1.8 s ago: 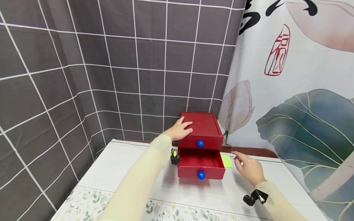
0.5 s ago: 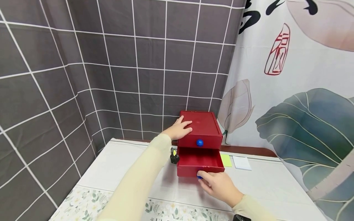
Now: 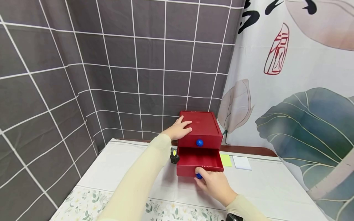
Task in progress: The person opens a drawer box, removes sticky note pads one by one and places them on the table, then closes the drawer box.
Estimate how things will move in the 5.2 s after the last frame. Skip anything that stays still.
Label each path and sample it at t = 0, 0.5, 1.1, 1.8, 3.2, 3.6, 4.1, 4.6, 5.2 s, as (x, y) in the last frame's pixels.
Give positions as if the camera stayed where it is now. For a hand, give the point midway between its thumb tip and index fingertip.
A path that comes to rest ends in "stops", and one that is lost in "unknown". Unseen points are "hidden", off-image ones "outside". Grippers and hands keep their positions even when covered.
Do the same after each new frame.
red drawer with blue knob: (200, 169) (200, 164) (199, 158) (198, 154) stops
right hand: (199, 177) (198, 171) (198, 164) (197, 158) (197, 159) (197, 167) (195, 167) (195, 166) (196, 174)

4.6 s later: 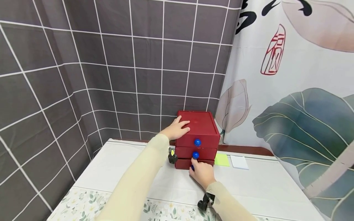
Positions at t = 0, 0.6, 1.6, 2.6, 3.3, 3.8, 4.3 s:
red drawer with blue knob: (194, 165) (195, 169) (195, 174) (196, 179) stops
right hand: (193, 166) (194, 174) (195, 180) (195, 187) (196, 189) (200, 173) (197, 176)

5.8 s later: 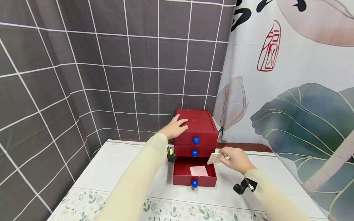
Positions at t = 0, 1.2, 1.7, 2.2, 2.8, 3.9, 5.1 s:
pale green sticky note pad: (215, 158) (221, 168) (221, 170) stops
pink sticky note pad: (199, 171) (199, 171) (199, 171) (199, 171) (199, 171) (197, 170) (197, 164)
right hand: (223, 156) (230, 175) (228, 179) (225, 170) (204, 171) (202, 174) (205, 167)

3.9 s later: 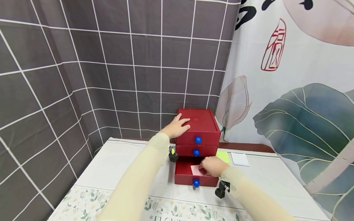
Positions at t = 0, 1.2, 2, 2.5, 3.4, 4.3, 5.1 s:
pink sticky note pad: (199, 170) (199, 164) (230, 158) (244, 166) (244, 173) stops
right hand: (204, 174) (207, 167) (239, 157) (254, 168) (250, 180) (249, 182) (230, 172)

